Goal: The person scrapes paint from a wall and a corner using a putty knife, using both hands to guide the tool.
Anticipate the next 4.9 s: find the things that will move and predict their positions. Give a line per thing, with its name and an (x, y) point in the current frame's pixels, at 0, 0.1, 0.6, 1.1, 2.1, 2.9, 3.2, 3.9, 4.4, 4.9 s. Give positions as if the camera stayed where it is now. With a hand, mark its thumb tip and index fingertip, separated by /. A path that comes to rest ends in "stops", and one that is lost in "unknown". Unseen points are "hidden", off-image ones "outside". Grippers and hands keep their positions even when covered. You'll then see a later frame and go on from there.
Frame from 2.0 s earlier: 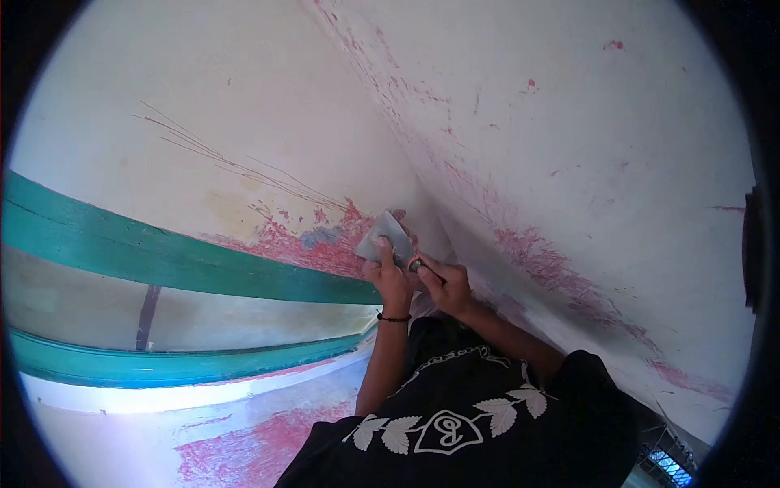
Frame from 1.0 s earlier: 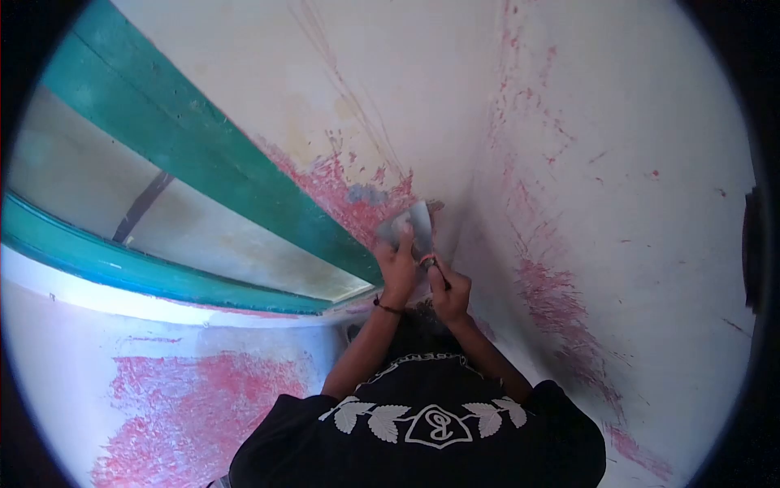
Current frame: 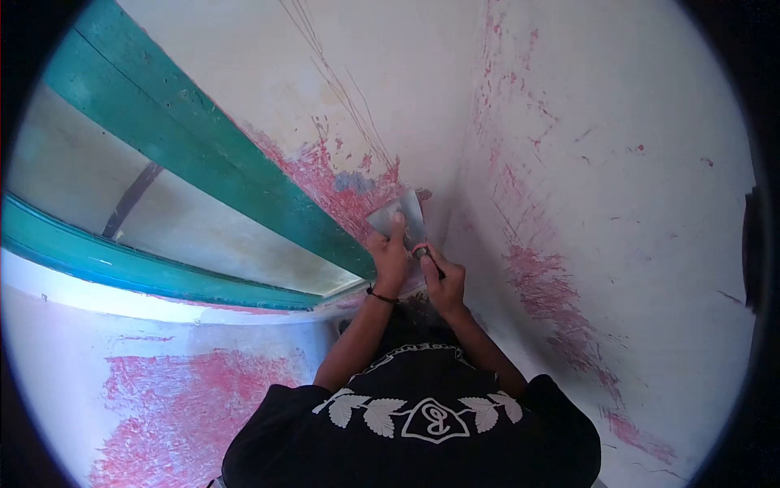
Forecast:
left hand: (396, 215)/(407, 226) (396, 216)/(407, 227) (396, 209)/(401, 214) (397, 205)/(405, 208) (399, 212)/(408, 215) (396, 216)/(405, 219) (393, 202)/(401, 207) (406, 203)/(412, 207) (403, 217)/(410, 219) (407, 210)/(413, 211)

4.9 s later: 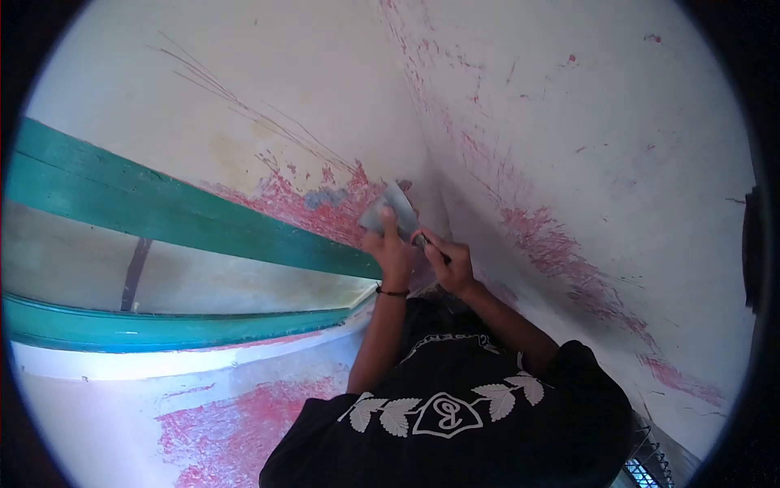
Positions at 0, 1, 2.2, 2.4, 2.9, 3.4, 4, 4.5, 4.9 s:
metal putty knife: (402, 221) (388, 214) (389, 213) (384, 207) (393, 220) (388, 212) (390, 217) stops
left hand: (387, 206)/(395, 205) (371, 202)/(381, 204) (372, 201)/(385, 205) (368, 194)/(378, 197) (374, 205)/(383, 206) (370, 200)/(378, 199) (370, 198)/(383, 200) stops
right hand: (430, 243)/(425, 222) (420, 242)/(413, 220) (421, 240)/(413, 220) (419, 234)/(411, 211) (424, 242)/(414, 224) (422, 238)/(412, 217) (423, 242)/(415, 225) (429, 248)/(422, 221) (425, 253)/(418, 229)

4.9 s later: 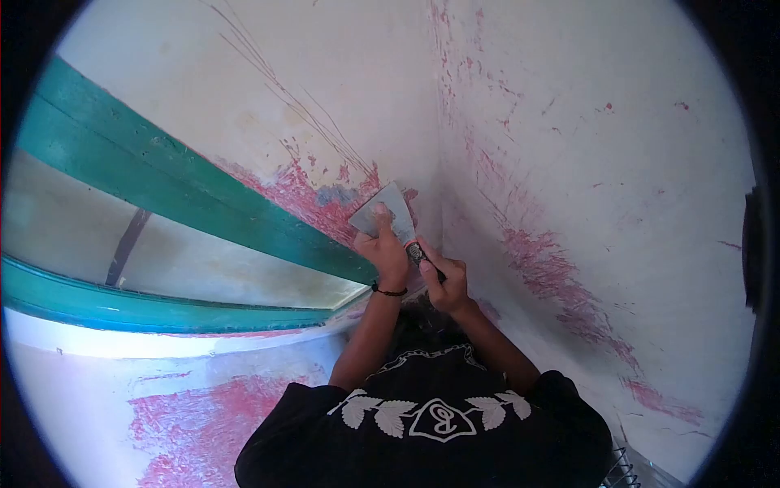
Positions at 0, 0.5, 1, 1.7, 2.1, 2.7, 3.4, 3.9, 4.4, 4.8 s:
metal putty knife: (399, 226) (394, 220) (397, 224) (386, 213) (387, 219) (394, 224) stops
left hand: (380, 208)/(389, 212) (377, 202)/(390, 206) (381, 211)/(391, 211) (362, 193)/(381, 204) (366, 198)/(383, 204) (376, 209)/(388, 209) (374, 202)/(388, 210) stops

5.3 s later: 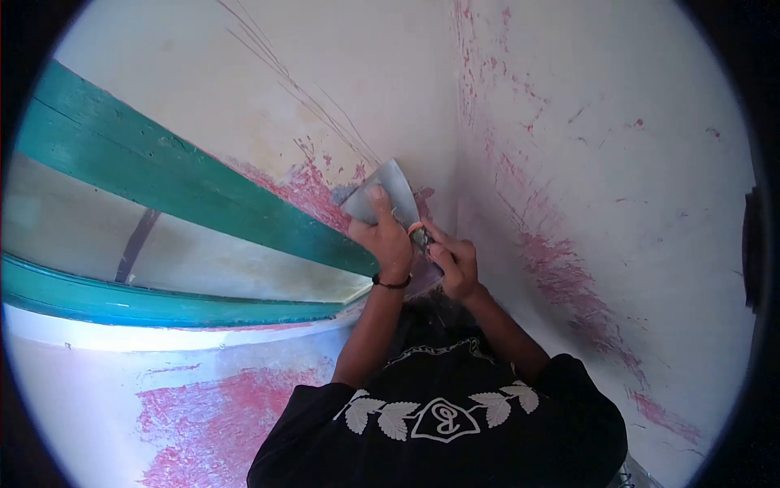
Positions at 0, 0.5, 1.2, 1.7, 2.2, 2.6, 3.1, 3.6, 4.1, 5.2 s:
metal putty knife: (399, 207) (401, 218) (394, 197) (409, 224) (409, 224) (404, 205) (409, 215) (412, 223) (410, 208) (405, 203)
left hand: (377, 191)/(389, 193) (383, 199)/(394, 204) (372, 173)/(383, 177) (390, 207)/(404, 210) (391, 207)/(402, 206) (390, 186)/(403, 188) (395, 194)/(407, 195) (397, 201)/(411, 203) (391, 186)/(406, 190) (386, 179)/(402, 183)
right hand: (438, 244)/(426, 218) (438, 256)/(427, 232) (433, 236)/(420, 209) (439, 259)/(430, 234) (439, 256)/(428, 234) (442, 242)/(427, 220) (442, 250)/(428, 228) (441, 257)/(431, 233) (441, 249)/(430, 224) (439, 240)/(425, 218)

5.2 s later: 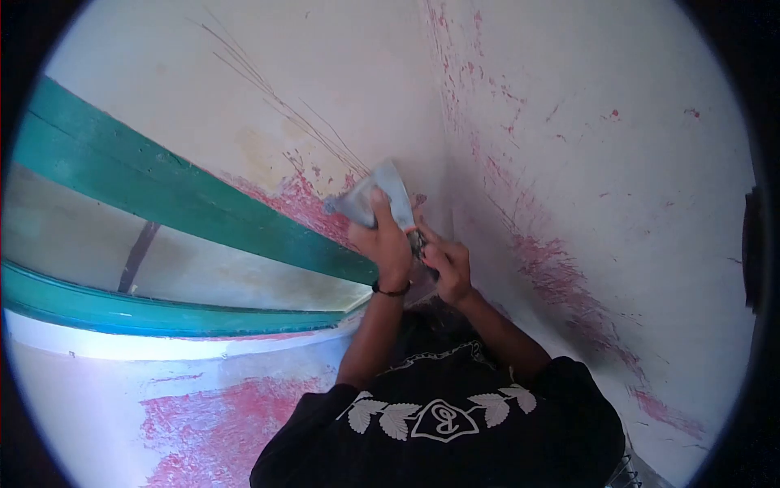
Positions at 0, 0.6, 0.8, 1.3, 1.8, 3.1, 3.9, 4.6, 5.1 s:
metal putty knife: (395, 210) (391, 211) (395, 221) (398, 228) (400, 234) (403, 225) (403, 229) (402, 218) (405, 225)
left hand: (375, 187)/(391, 191) (373, 194)/(384, 193) (380, 208)/(391, 207) (381, 209)/(392, 211) (380, 214)/(393, 216) (383, 211)/(396, 211) (383, 207)/(396, 208) (384, 196)/(400, 201) (386, 210)/(399, 212)
right hand: (431, 246)/(416, 224) (428, 248)/(414, 225) (432, 257)/(418, 235) (431, 259)/(417, 240) (432, 262)/(419, 241) (437, 256)/(423, 237) (434, 259)/(420, 240) (436, 250)/(422, 230) (438, 256)/(423, 238)

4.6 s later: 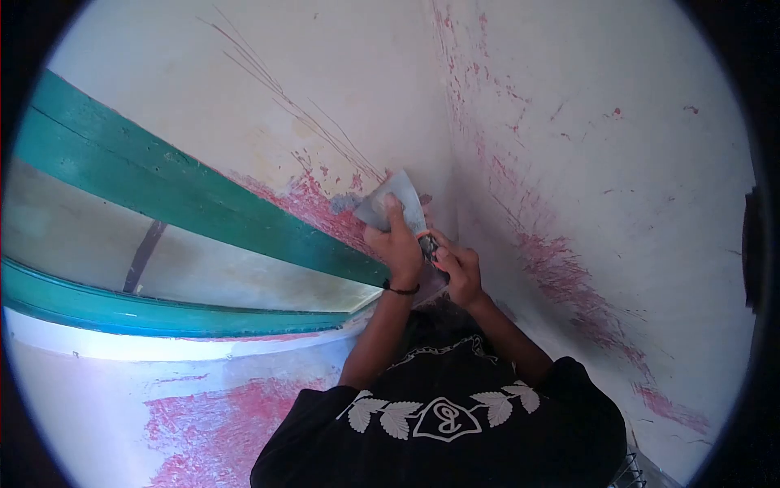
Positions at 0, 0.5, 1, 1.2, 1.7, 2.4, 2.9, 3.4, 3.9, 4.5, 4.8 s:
metal putty knife: (408, 217) (411, 225) (409, 222) (406, 219) (393, 223) (391, 236) (382, 227) (376, 217) (382, 215) (392, 230) (382, 216)
left hand: (390, 196)/(406, 201) (392, 209)/(405, 212) (392, 204)/(406, 204) (386, 199)/(403, 202) (370, 207)/(381, 208) (369, 217)/(383, 216) (357, 206)/(374, 206) (349, 199)/(368, 198) (359, 199)/(373, 197) (367, 212)/(384, 212) (358, 197)/(374, 196)
right hand: (442, 249)/(428, 230) (444, 255)/(429, 237) (441, 256)/(427, 242) (439, 252)/(424, 238) (428, 256)/(413, 239) (427, 265)/(414, 244) (421, 257)/(406, 237) (418, 249)/(401, 234) (423, 247)/(409, 227) (430, 257)/(414, 241) (424, 247)/(407, 231)

